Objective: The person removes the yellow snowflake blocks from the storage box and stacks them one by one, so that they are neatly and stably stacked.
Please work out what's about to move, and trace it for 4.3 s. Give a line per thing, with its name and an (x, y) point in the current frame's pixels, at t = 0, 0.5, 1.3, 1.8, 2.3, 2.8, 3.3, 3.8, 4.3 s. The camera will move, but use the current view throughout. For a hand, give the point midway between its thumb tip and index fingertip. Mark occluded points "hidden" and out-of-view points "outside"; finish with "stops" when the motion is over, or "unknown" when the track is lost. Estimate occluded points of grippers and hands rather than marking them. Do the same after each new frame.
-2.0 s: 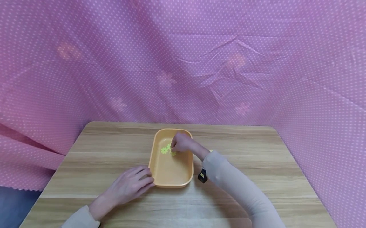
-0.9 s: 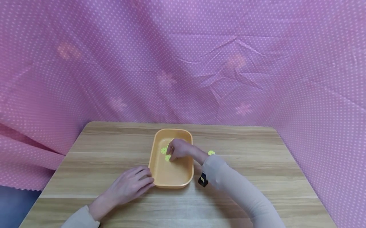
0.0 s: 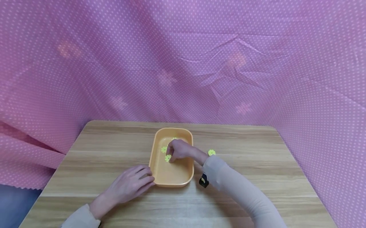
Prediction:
yellow snowflake block: (168, 158) (168, 159) (168, 154) (170, 152) (176, 147) (186, 145) (200, 142) (206, 144) (210, 150)
right hand: (167, 158) (167, 156) (167, 152) (170, 150) (176, 145) (187, 142) (200, 141) (207, 144) (211, 149)

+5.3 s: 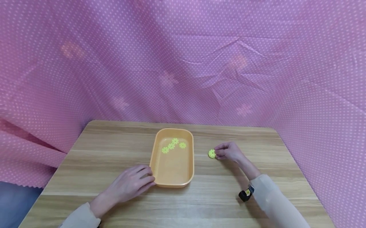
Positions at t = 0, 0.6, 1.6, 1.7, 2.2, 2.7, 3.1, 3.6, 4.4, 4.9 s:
right hand: (212, 151) (212, 152) (211, 148) (209, 147) (199, 143) (186, 141) (178, 141) (171, 141) stops

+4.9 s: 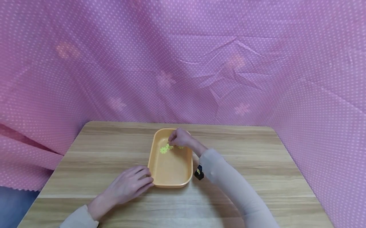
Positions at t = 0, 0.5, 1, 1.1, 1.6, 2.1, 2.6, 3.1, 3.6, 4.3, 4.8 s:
yellow snowflake block: (169, 147) (167, 148) (167, 150) (167, 150) (168, 150) (167, 151) (167, 151) (166, 153) (170, 153) (177, 149) (188, 146)
right hand: (167, 143) (167, 145) (167, 149) (166, 150) (167, 150) (166, 149) (166, 148) (165, 151) (169, 150) (176, 147) (188, 145)

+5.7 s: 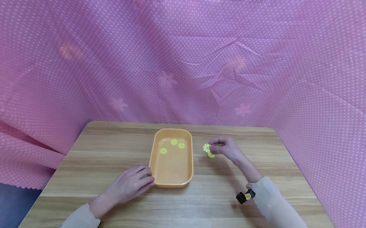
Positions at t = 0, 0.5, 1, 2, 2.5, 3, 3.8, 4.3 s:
right hand: (207, 146) (209, 147) (209, 149) (210, 151) (211, 151) (212, 149) (202, 144) (189, 142)

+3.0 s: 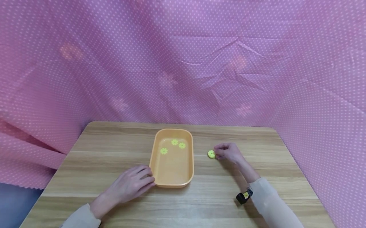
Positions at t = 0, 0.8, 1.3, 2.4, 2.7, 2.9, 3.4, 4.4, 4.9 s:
right hand: (212, 150) (202, 144) (188, 142) (169, 144) (166, 146) (165, 148) (164, 149) (160, 153) (162, 155)

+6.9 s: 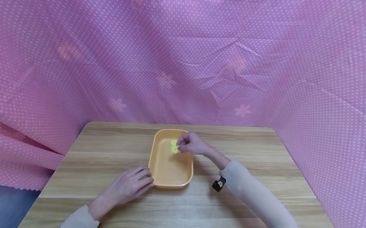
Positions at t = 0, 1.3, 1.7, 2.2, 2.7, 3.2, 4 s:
yellow snowflake block: (175, 149) (204, 149) (211, 150) (212, 152) (212, 153) stops
right hand: (176, 148) (205, 148) (211, 149) (213, 151) unknown

